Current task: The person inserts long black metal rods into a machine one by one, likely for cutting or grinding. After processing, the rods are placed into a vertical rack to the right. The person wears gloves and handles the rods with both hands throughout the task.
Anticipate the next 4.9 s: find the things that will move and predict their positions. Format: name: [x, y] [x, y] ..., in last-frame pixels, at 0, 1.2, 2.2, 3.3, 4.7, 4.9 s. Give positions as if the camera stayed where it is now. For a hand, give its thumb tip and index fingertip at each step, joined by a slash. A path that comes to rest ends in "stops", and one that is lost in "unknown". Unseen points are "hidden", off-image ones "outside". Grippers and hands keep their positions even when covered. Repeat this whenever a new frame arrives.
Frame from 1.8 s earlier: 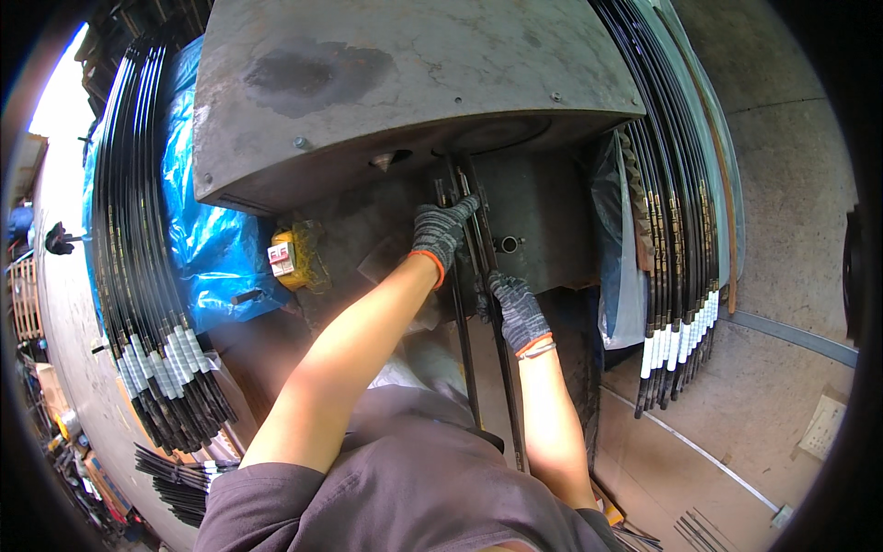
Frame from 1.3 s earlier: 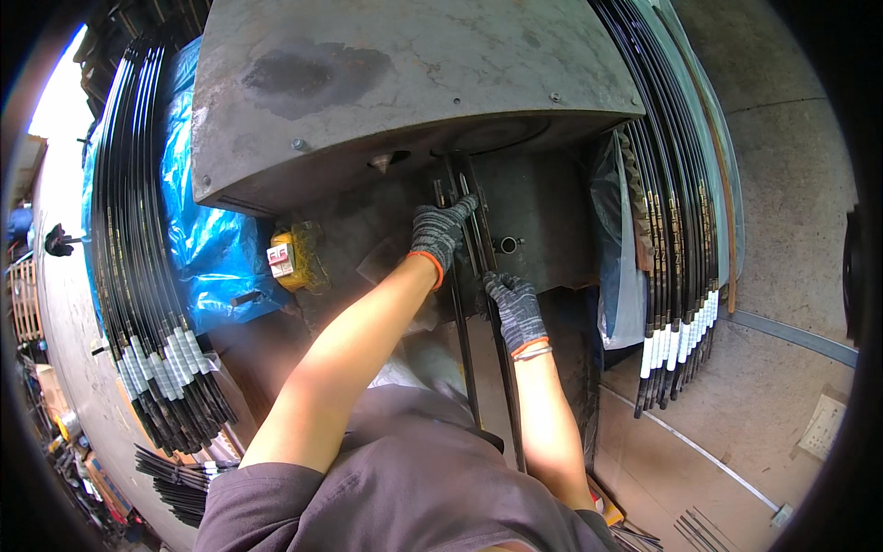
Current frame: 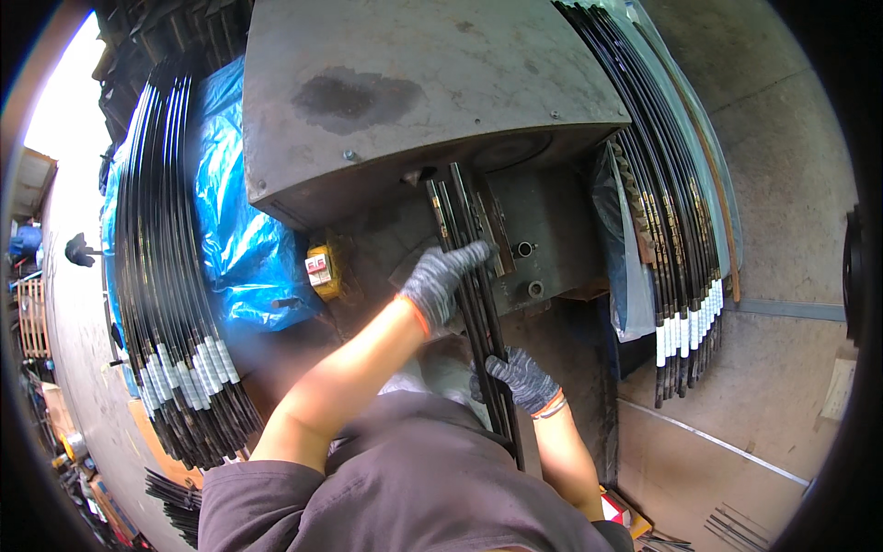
bunch of long black metal rods: [483, 338] [452, 346] [457, 346] [460, 344] [482, 345] [508, 338]
left hand: [481, 242]/[487, 246] [440, 249]/[450, 254] [443, 240]/[456, 246] [447, 236]/[461, 247] [476, 239]/[485, 243] [504, 234]/[513, 240]
right hand: [489, 364]/[476, 369] [456, 362]/[445, 378] [467, 377]/[456, 388] [466, 371]/[462, 381] [489, 383]/[487, 384] [509, 371]/[505, 369]

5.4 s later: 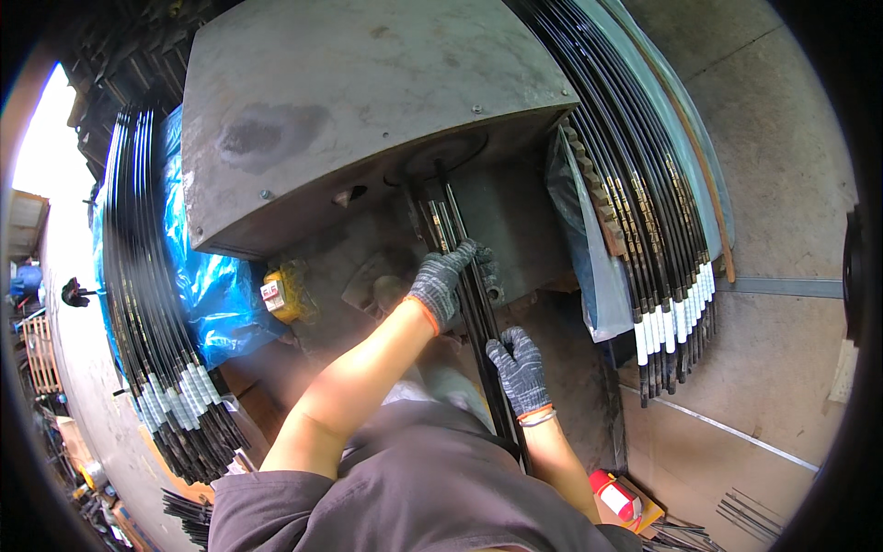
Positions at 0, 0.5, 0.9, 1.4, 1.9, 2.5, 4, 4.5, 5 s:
bunch of long black metal rods: [484, 342] [486, 343] [483, 344] [491, 357] [502, 358] [503, 350] [532, 371] [524, 368] [502, 347]
left hand: [473, 243]/[484, 248] [469, 231]/[476, 236] [467, 226]/[474, 233] [464, 219]/[476, 231] [476, 220]/[485, 229] [475, 211]/[482, 222] [471, 191]/[485, 200] [484, 219]/[502, 225] [501, 265]/[512, 257]
right hand: [489, 346]/[497, 347] [487, 336]/[495, 343] [486, 334]/[495, 342] [495, 388]/[498, 382] [499, 356]/[498, 358] [499, 350]/[500, 353] [520, 394]/[523, 391] [517, 393]/[508, 391] [508, 391]/[492, 393]

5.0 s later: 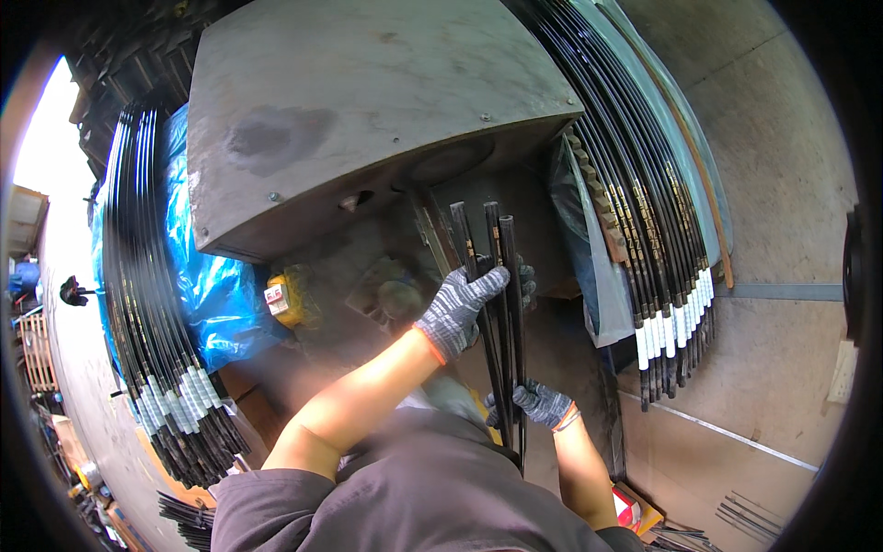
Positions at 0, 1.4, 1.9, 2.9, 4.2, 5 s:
bunch of long black metal rods: [506, 352] [498, 311] [617, 189] [630, 169] hidden hidden
bunch of long black metal rods: hidden hidden hidden [147, 295] [71, 249] [153, 263]
left hand: [508, 271]/[518, 264] [499, 206]/[493, 204] [556, 193]/[540, 170] [206, 316]/[188, 309] [112, 211]/[109, 196] [214, 206]/[193, 150]
right hand: [510, 396]/[494, 398] [506, 416]/[507, 395] [637, 387]/[654, 379] [673, 240]/[694, 236] [453, 318]/[461, 273] [323, 343]/[317, 276]

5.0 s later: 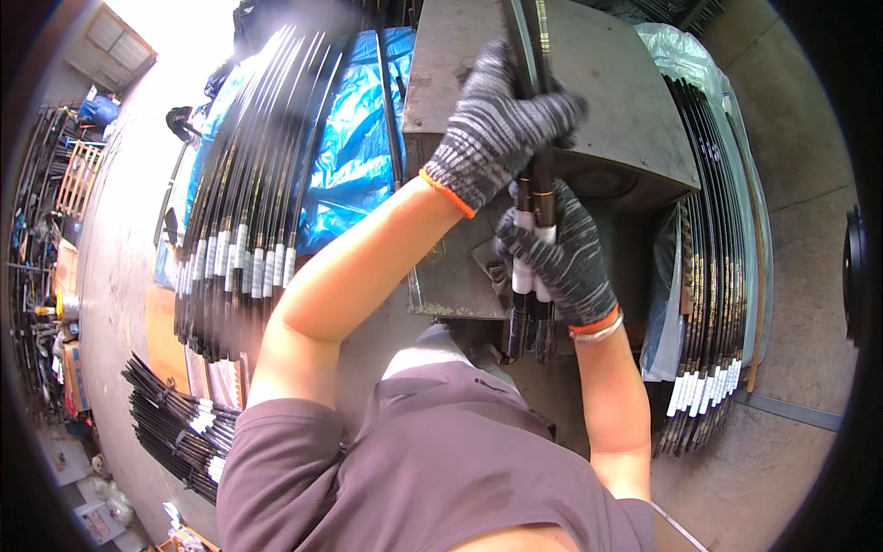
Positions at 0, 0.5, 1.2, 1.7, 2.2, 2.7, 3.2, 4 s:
bunch of long black metal rods: [533, 90] [649, 156] [679, 153] [684, 158] [684, 163] [696, 184] [567, 223] [573, 326]
single black rod with white label: [390, 121] [395, 132] [382, 126] [374, 131] [365, 142] [379, 149] stops
left hand: [571, 99]/[550, 61] [430, 266]/[396, 235] [379, 246]/[365, 227] [364, 249]/[347, 229] [347, 250]/[343, 237] [321, 238]/[308, 225] [544, 136]/[578, 136] [587, 207]/[588, 229]
right hand: [516, 242]/[534, 194] [599, 296]/[612, 288] [612, 304]/[627, 289] [617, 315]/[632, 302] [620, 322]/[630, 319] [621, 349]/[626, 349] [562, 430]/[565, 425] [548, 384]/[547, 383]

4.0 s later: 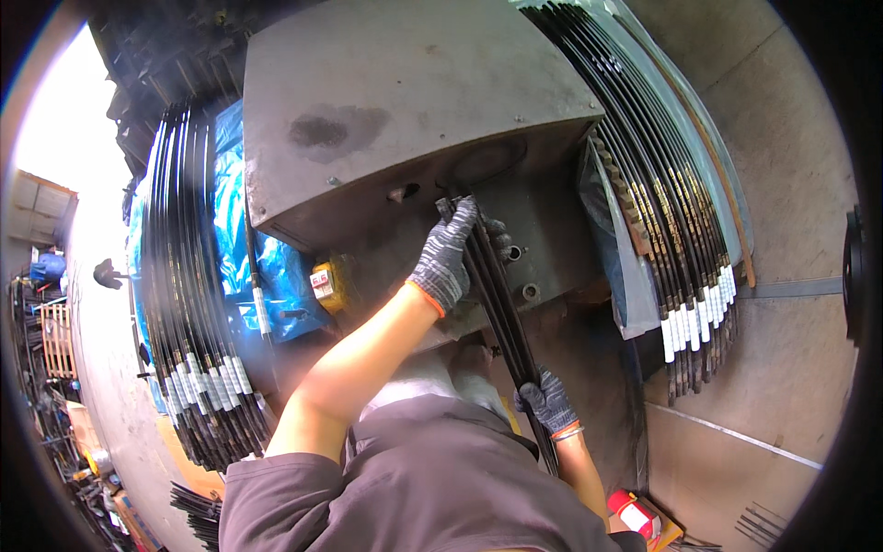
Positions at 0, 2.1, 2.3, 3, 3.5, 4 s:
bunch of long black metal rods: [508, 331] [508, 360] stops
left hand: [468, 202]/[482, 223] [488, 227]/[472, 241] stops
right hand: [519, 386]/[520, 382] [510, 305]/[507, 314] [510, 303]/[507, 310] stops

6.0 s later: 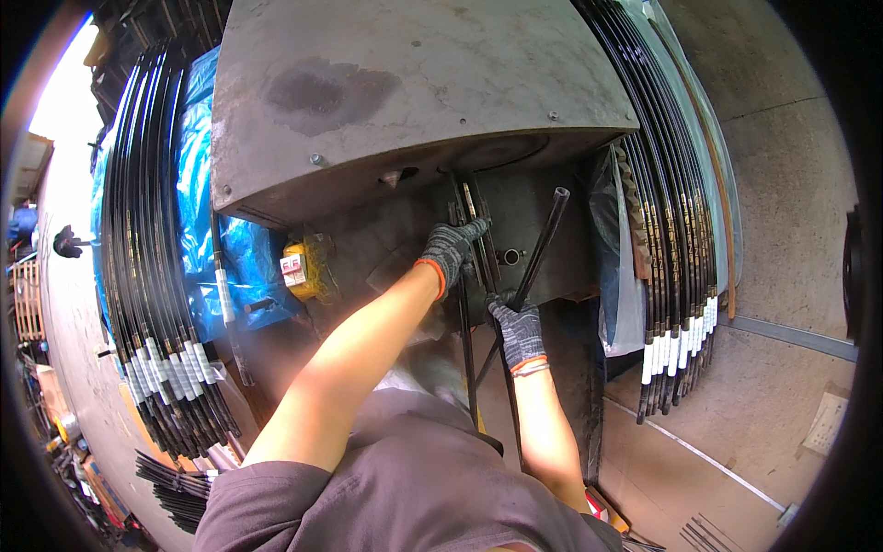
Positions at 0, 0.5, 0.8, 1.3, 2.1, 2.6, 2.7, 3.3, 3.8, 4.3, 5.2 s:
bunch of long black metal rods: [491, 352] [491, 353] [491, 353] [490, 352] [490, 350] [491, 349] [490, 349] [510, 347] [513, 356] [509, 344] [505, 338]
left hand: [486, 220]/[481, 237] [486, 218]/[482, 232] [486, 218]/[483, 232] [485, 217]/[483, 232] [487, 215]/[483, 230] [484, 216]/[484, 229] [485, 216]/[485, 230] [465, 210]/[467, 231] [476, 193]/[469, 202] [488, 232]/[479, 230] [483, 230]/[476, 232]
right hand: [491, 302]/[494, 303] [490, 299]/[493, 297] [491, 296]/[492, 295] [494, 291]/[492, 289] [492, 287]/[491, 289] [489, 289]/[490, 291] [488, 290]/[491, 291] [504, 327]/[503, 326] [502, 343]/[498, 341] [495, 314]/[497, 309] [490, 304]/[494, 297]

